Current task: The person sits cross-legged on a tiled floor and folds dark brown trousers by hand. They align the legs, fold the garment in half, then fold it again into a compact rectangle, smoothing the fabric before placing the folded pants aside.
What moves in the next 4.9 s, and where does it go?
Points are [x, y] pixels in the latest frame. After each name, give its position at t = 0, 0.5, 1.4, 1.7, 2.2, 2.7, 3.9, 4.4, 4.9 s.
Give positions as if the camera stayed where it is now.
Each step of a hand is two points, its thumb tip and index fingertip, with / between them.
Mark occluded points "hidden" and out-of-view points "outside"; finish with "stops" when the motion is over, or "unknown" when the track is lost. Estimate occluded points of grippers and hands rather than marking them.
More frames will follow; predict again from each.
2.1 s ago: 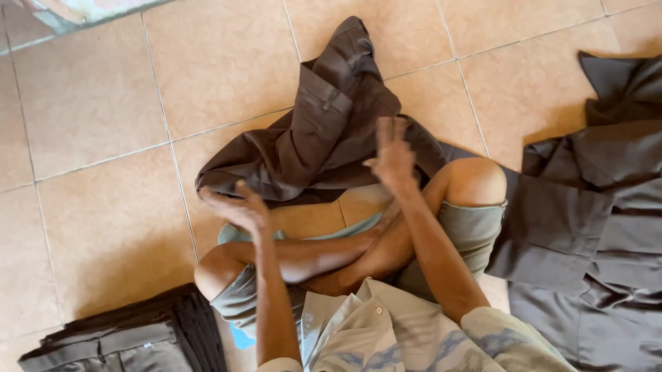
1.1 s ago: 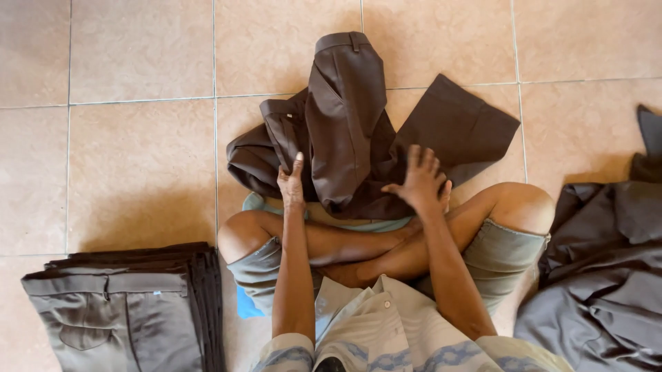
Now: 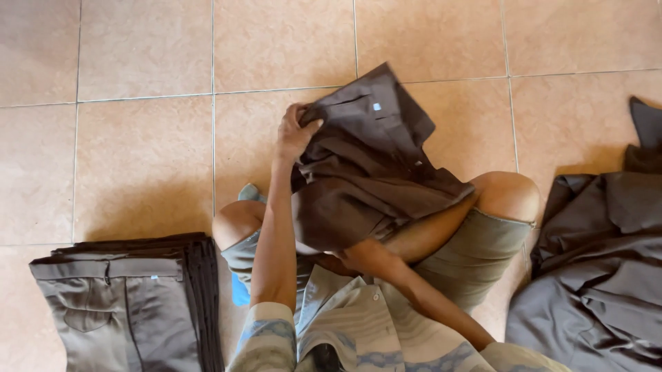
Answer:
dark brown trousers: [367, 170] [357, 164] [366, 177] [370, 184] [367, 193] [344, 171] [366, 178] [361, 179] [331, 146]
left hand: [324, 123]/[303, 102] [377, 204]/[373, 190] [376, 171]/[359, 146] [368, 169]/[361, 147] [363, 179]/[360, 166] [245, 145]/[254, 147] [380, 141]/[377, 122] [355, 142]/[364, 127] [260, 102]/[251, 100]
right hand: [331, 251]/[343, 245] [367, 185]/[373, 165] [388, 149]/[390, 135] [380, 164]/[369, 146] [375, 174]/[358, 162] [417, 155]/[428, 144] [394, 150]/[394, 138] [381, 153]/[374, 139] [319, 223]/[317, 194]

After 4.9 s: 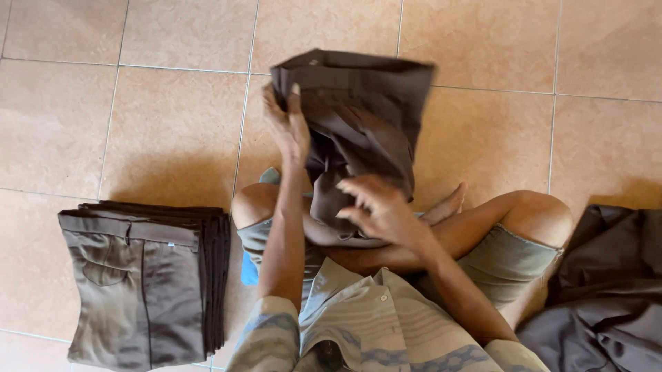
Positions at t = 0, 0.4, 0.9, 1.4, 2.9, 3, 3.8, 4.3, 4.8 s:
dark brown trousers: [357, 139] [323, 124] [347, 117] [357, 128] [383, 129] stops
left hand: [293, 87]/[284, 83] [232, 78]/[223, 81] [240, 96]/[219, 99] [201, 146]/[184, 150] [217, 161]/[210, 166] [216, 159]/[203, 163] stops
right hand: [336, 215]/[338, 186] [376, 185]/[378, 175] [375, 195]/[354, 175] [477, 164]/[481, 159] [451, 105]/[444, 106] [445, 122]/[445, 120] [433, 126]/[446, 109] [437, 124]/[436, 116] [430, 126]/[443, 113]

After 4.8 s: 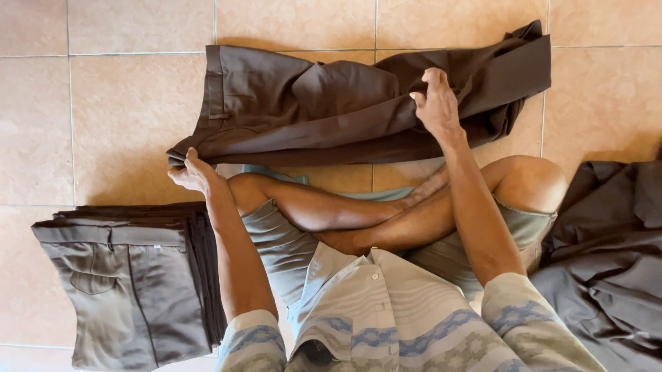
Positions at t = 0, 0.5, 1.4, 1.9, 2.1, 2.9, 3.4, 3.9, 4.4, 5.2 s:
dark brown trousers: [367, 106] [367, 108] [366, 110] [366, 111] [367, 109] [361, 114] [326, 89] [314, 100] [327, 103] [310, 100]
left hand: [193, 152]/[177, 158] [194, 152]/[178, 158] [194, 154]/[186, 162] [191, 154]/[179, 163] [191, 154]/[179, 162] [388, 143]/[370, 104] [249, 94]/[252, 72] [217, 102]/[214, 85] [223, 142]/[220, 133] [217, 145]/[213, 138]
right hand: [415, 94]/[427, 80] [394, 123]/[395, 118] [417, 102]/[412, 105] [405, 165]/[403, 154] [410, 152]/[411, 148] [402, 124]/[398, 125] [390, 112]/[392, 110] [409, 135]/[405, 126] [441, 89]/[429, 65] [366, 78]/[369, 46]

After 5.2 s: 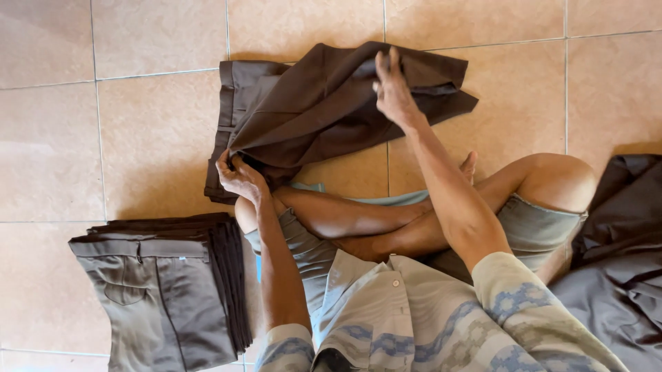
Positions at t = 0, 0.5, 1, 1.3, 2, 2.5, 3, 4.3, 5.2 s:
dark brown trousers: [321, 109] [320, 109] [323, 107] [324, 107] [327, 106] [332, 110] [336, 111] [270, 60] [327, 95]
left hand: [232, 157]/[228, 150] [232, 154]/[226, 148] [233, 157]/[227, 151] [236, 157]/[231, 150] [233, 156]/[230, 150] [234, 156]/[232, 148] [232, 156]/[230, 149] [139, 73]/[129, 57] [315, 150]/[308, 129]
right hand: [375, 84]/[377, 52] [376, 133]/[369, 114] [378, 141]/[382, 131] [416, 99]/[417, 66] [427, 90]/[419, 83] [458, 89]/[448, 89] [443, 118]/[435, 113] outside [454, 118]/[469, 113]

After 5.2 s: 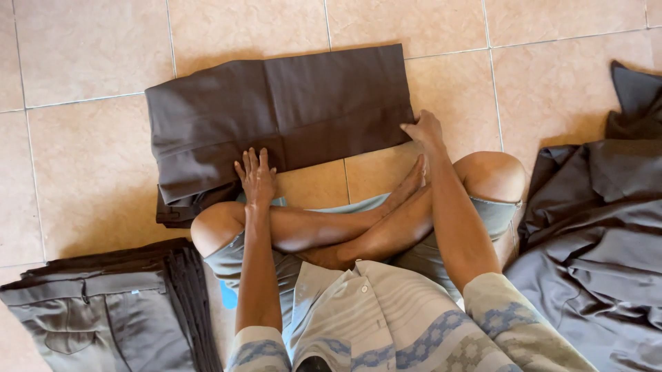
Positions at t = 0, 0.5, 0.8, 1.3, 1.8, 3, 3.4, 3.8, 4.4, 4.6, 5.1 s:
dark brown trousers: [279, 116] [286, 123] [289, 124] [271, 126] [275, 130] [279, 132] [291, 131] [311, 131] [307, 128] stops
left hand: [273, 169]/[263, 150] [285, 173]/[270, 153] [286, 173]/[270, 154] [291, 174]/[280, 153] [297, 174]/[286, 153] [302, 179]/[289, 159] [304, 168]/[290, 156] [301, 173]/[275, 146] [265, 147]/[249, 143] [244, 147]/[246, 149] [228, 144]/[208, 137]
right hand: [401, 128]/[414, 123] [417, 119]/[427, 120] [417, 119]/[425, 121] [351, 110]/[361, 111] [380, 110]/[388, 108] [389, 101]/[390, 98] [420, 105]/[425, 104] [395, 124]/[410, 104] [382, 132]/[404, 106] stops

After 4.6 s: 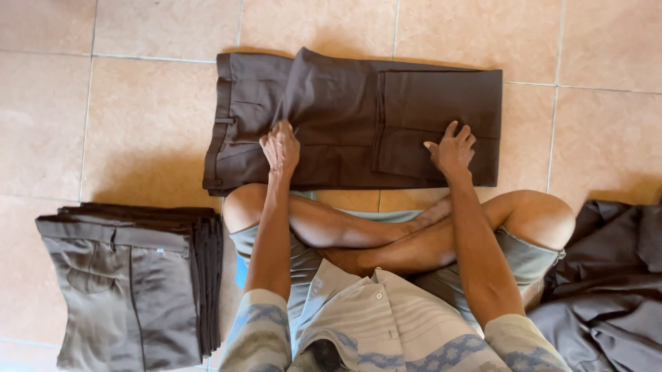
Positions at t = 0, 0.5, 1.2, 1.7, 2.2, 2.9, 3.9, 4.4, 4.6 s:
dark brown trousers: [354, 124] [353, 122] [345, 126] [344, 124] [334, 126] [319, 121] [341, 118] [338, 115] [339, 113]
left hand: [288, 129]/[290, 132] [273, 123]/[256, 112] [392, 147]/[377, 141] [362, 140]/[356, 140] [365, 141]/[355, 133] [334, 142]/[325, 140] [286, 141]/[279, 141] [281, 150]/[269, 129] [308, 142]/[291, 125]
right hand: [426, 144]/[455, 124] [427, 143]/[454, 123] [426, 144]/[455, 124] [483, 130]/[487, 133] [452, 108]/[466, 106] [406, 128]/[418, 127] [406, 132]/[416, 134] [344, 149]/[359, 119] [316, 145]/[321, 119]

